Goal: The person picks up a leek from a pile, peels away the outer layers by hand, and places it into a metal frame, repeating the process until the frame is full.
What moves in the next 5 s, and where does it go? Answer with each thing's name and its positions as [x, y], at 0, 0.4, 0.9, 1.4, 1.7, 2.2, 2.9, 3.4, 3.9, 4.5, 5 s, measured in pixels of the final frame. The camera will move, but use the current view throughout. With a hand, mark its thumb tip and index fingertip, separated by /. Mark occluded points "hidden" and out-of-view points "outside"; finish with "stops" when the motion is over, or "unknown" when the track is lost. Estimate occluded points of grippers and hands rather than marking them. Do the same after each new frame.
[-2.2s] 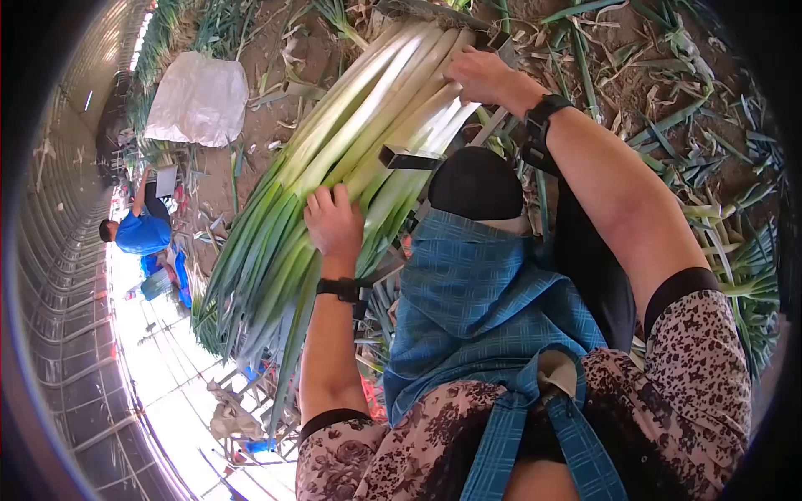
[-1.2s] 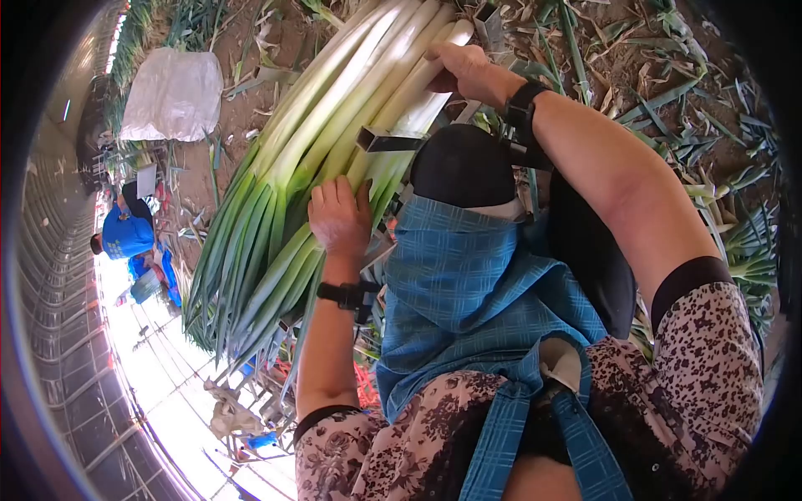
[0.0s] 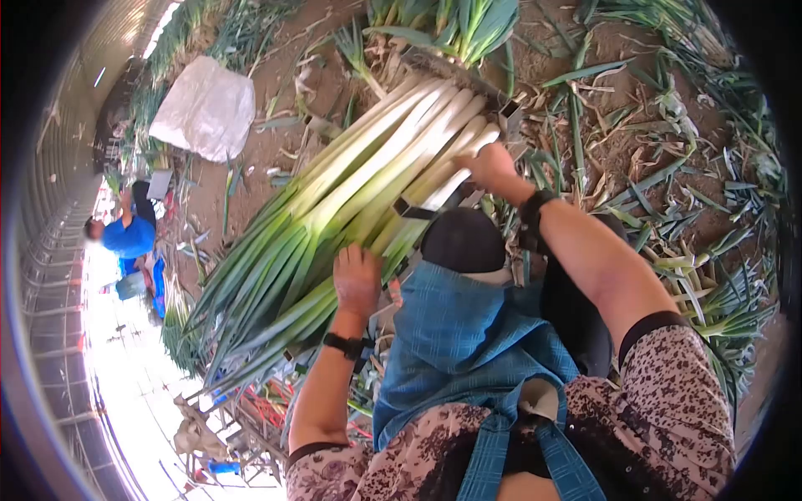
peeled leek: [399, 225] [411, 223] [391, 246] hidden hidden hidden hidden hidden hidden hidden hidden
pair of peeled leeks: hidden hidden hidden hidden hidden [691, 363] [686, 366] [689, 345] [743, 357] [696, 379] [697, 384]
left hand: [379, 262]/[369, 249] [392, 251]/[383, 234] [370, 269]/[368, 250] [371, 268]/[373, 250] [384, 270]/[387, 240] [518, 234]/[513, 221] [508, 230]/[506, 219] [514, 227]/[511, 216] [679, 246]/[691, 241] [685, 330]/[664, 358] [664, 357]/[662, 349]
right hand: [457, 161]/[477, 166] [457, 181]/[452, 176] [455, 180]/[453, 180] [452, 170]/[450, 166] [619, 184]/[617, 174] [673, 316]/[667, 319] [678, 342]/[676, 343] [671, 333]/[680, 324] [744, 354]/[742, 345] [686, 368]/[683, 360] [667, 376]/[674, 371]

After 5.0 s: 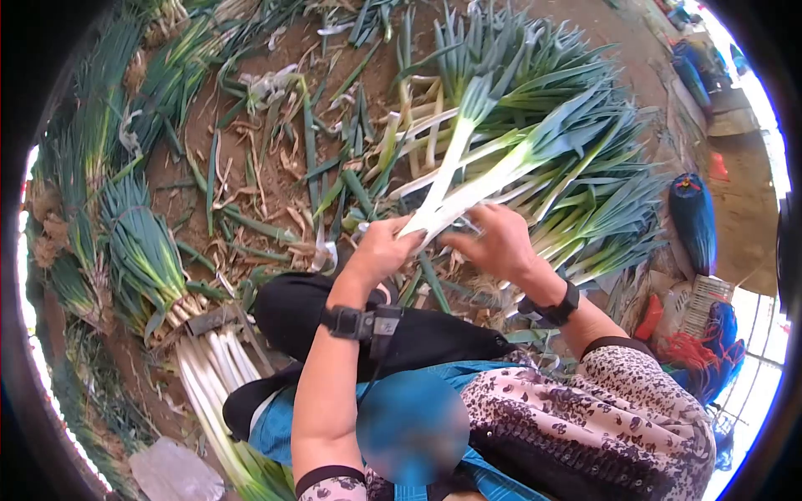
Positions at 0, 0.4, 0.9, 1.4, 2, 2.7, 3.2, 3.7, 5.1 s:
pair of peeled leeks: [486, 173] [316, 182] [115, 443] [202, 499] [236, 455] [250, 464] [244, 444] hidden hidden
left hand: [424, 236]/[424, 227] [277, 286]/[250, 243] [122, 329]/[81, 360] outside [256, 461]/[231, 458] [272, 474]/[252, 474] [268, 472]/[254, 469] unknown
right hand: [452, 233]/[455, 214] [317, 206]/[302, 177] unknown

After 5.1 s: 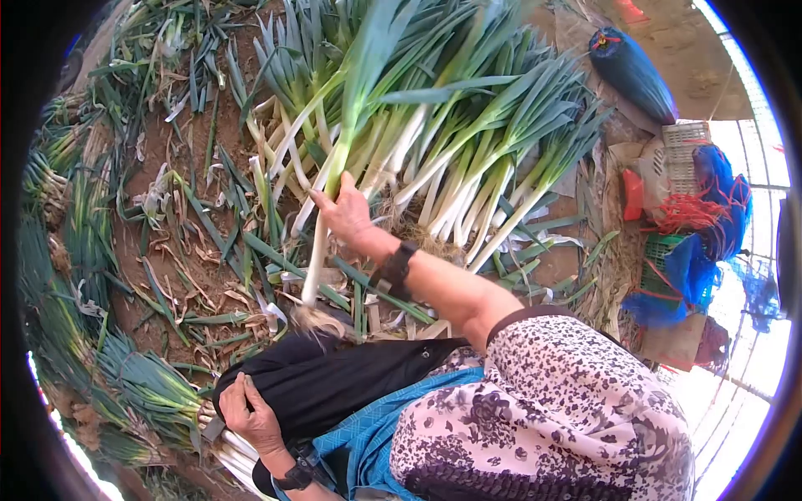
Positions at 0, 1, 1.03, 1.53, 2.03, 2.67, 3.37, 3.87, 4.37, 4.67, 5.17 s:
peeled leek: [341, 153] [456, 166] [450, 171] [287, 245] [102, 279] outside [341, 482] [334, 472] [334, 468] [331, 464] [348, 480]
left hand: [247, 382]/[242, 376] [286, 325]/[221, 306] [286, 321]/[219, 304] [140, 381]/[130, 369] [172, 366]/[140, 409] outside outside outside outside outside outside
right hand: [323, 191]/[338, 187] [416, 170]/[413, 177] [406, 178]/[402, 186] [277, 306]/[259, 286] [113, 452]/[101, 423] [148, 482]/[159, 485] [232, 480]/[240, 477] [237, 471]/[246, 469] [247, 470]/[247, 456] [251, 464]/[246, 472] [250, 463]/[250, 462]

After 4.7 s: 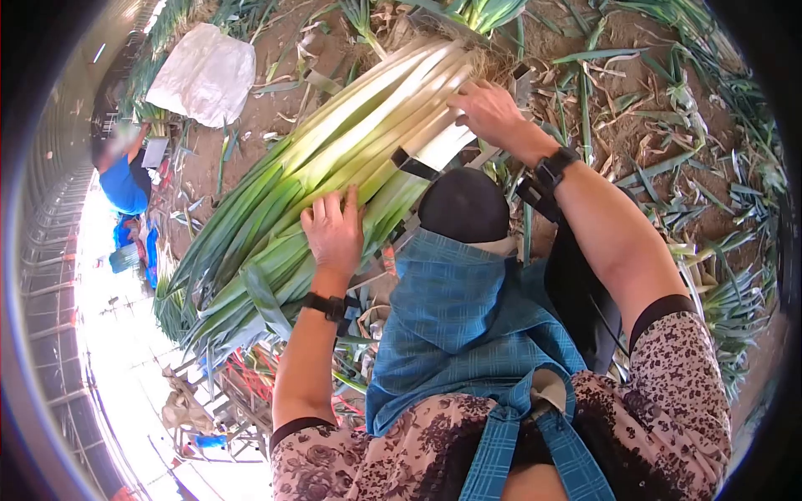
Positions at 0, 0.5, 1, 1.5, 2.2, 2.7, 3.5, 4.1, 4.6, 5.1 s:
peeled leek: [366, 182] [333, 197] [343, 182] [348, 191] [351, 196] stops
left hand: [363, 212]/[355, 187] [325, 268]/[295, 226] [340, 238]/[333, 201] [349, 228]/[342, 205] [368, 231]/[357, 209] [318, 301]/[334, 280] [273, 317]/[253, 297] [379, 212]/[367, 186] [394, 192]/[391, 179] [388, 182]/[402, 163]
right hand: [460, 120]/[444, 100] [461, 118]/[460, 116] [460, 114]/[457, 105] [461, 126]/[458, 118] [458, 125]/[459, 124] [455, 123]/[461, 120] [457, 122]/[463, 119] [467, 120]/[464, 115] [445, 147]/[442, 122] [399, 111]/[406, 71]

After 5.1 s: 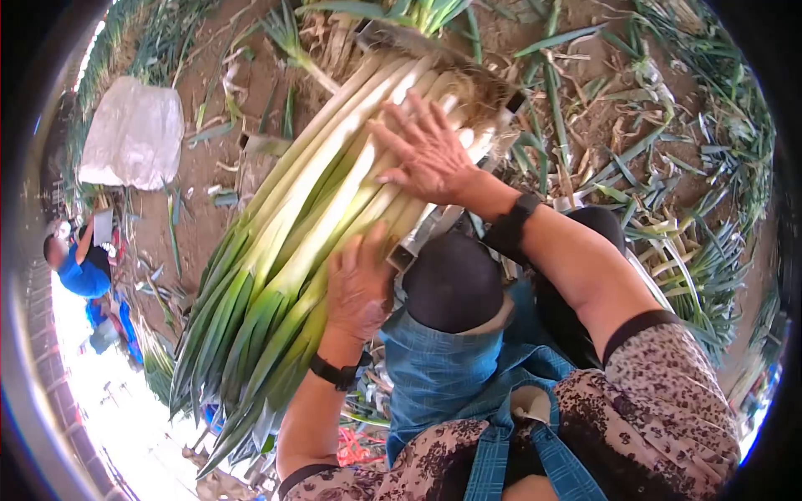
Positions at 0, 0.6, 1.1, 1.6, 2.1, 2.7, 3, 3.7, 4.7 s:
peeled leek: hidden hidden hidden [631, 393] [640, 393] [699, 426] [754, 388] [744, 402] [226, 453]
left hand: [384, 271]/[395, 245] [324, 248]/[263, 210] [298, 235]/[254, 202] unknown
right hand: [376, 177]/[373, 118] [381, 174]/[371, 124] [559, 228]/[557, 178] unknown

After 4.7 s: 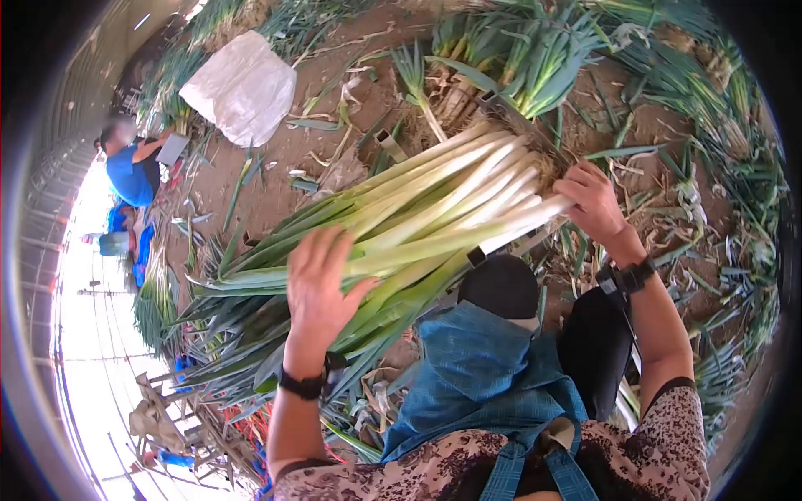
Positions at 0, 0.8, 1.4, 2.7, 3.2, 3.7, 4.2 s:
peeled leek: [382, 259] [339, 178] [371, 159] hidden hidden hidden hidden
slender leek: [572, 484] [572, 484] [572, 484] [572, 484] [577, 481] [558, 495] [570, 500]
left hand: [359, 264]/[335, 231] [277, 216]/[263, 221] [336, 190]/[332, 178] unknown
right hand: [570, 200]/[562, 189] [469, 135]/[460, 122] [463, 132]/[452, 124] unknown

